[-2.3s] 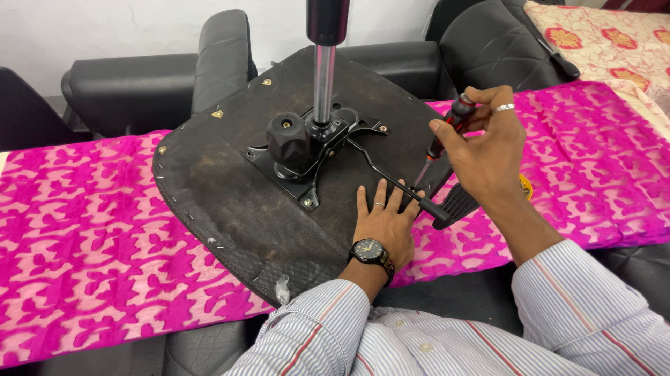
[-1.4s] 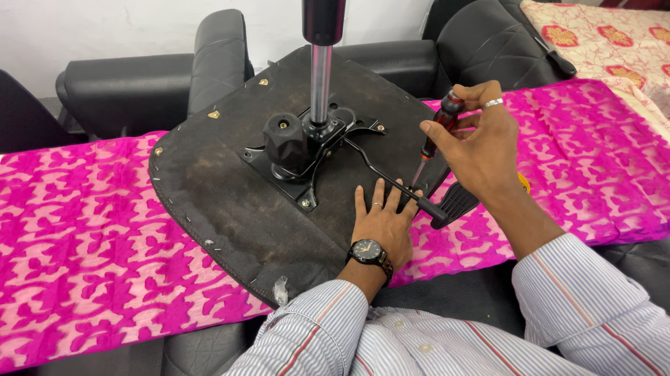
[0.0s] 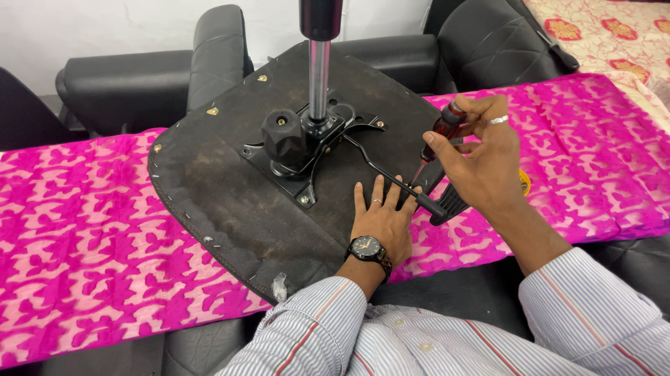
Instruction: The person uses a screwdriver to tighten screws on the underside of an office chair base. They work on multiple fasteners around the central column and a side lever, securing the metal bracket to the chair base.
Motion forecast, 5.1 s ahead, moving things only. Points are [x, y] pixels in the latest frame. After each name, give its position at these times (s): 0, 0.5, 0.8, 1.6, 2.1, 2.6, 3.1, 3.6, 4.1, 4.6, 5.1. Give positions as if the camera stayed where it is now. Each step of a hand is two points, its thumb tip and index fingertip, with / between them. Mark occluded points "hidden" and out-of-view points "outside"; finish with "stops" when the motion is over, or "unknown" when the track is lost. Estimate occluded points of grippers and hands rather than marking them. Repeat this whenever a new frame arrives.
red and black screwdriver: [432, 147] [438, 147] [445, 145] [435, 146] [433, 149] [432, 146] [433, 149] [441, 139] [362, 145] [320, 154] [300, 157]
left hand: [404, 231]/[416, 187] [405, 233]/[416, 188] [404, 238]/[416, 186] [401, 238]/[415, 185] [401, 238]/[416, 186] [400, 239]/[413, 185] [400, 237]/[413, 185] [404, 235]/[412, 185] [332, 219]/[329, 207] [328, 231]/[320, 213] [327, 234]/[318, 212]
right hand: [429, 138]/[458, 108] [436, 129]/[470, 104] [452, 131]/[485, 97] [439, 129]/[463, 97] [436, 129]/[458, 103] [440, 132]/[452, 100] [439, 132]/[460, 105] [447, 118]/[473, 88] [383, 122]/[409, 87] [323, 138]/[339, 102] [295, 142]/[305, 103]

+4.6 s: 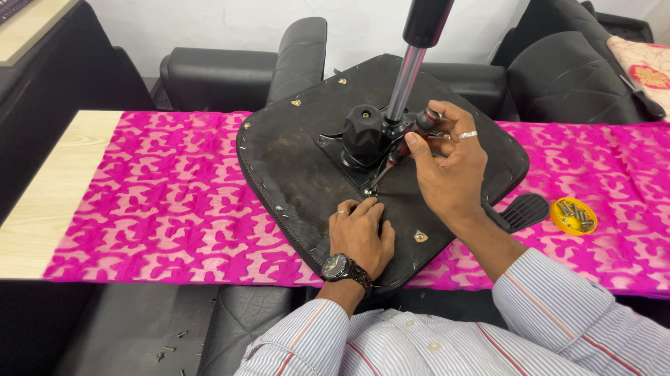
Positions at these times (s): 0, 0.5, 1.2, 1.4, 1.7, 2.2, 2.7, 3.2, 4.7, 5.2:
red and black screwdriver: [401, 149] [381, 149] [367, 145] [375, 148] [374, 148] [372, 139] [368, 146] [376, 149] [393, 142] [416, 203]
left hand: [387, 225]/[380, 207] [385, 227]/[378, 206] [386, 230]/[378, 202] [386, 234]/[378, 205] [384, 234]/[375, 205] [384, 233]/[378, 204] [385, 231]/[378, 204] [376, 219]/[374, 208] [368, 191]/[367, 183] [353, 189]/[356, 181]
right hand: [407, 135]/[428, 106] [382, 134]/[398, 102] [369, 124]/[386, 100] [381, 118]/[398, 100] [387, 121]/[402, 101] [378, 126]/[390, 100] [377, 128]/[394, 104] [393, 134]/[421, 103] [411, 123]/[449, 95] [413, 170]/[422, 159]

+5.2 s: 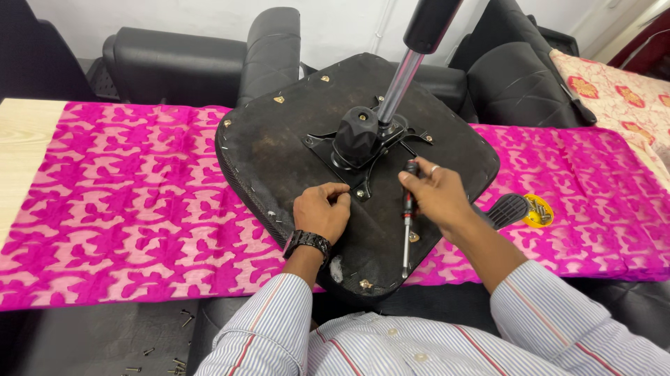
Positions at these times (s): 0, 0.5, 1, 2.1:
red and black screwdriver: [408, 209] [386, 201] stops
left hand: [343, 195]/[345, 186] [346, 204]/[347, 193] [347, 206]/[345, 194] [380, 234]/[361, 207]
right hand: [403, 175]/[409, 163] [392, 182]/[404, 169] [388, 188]/[394, 177] [392, 205]/[393, 184]

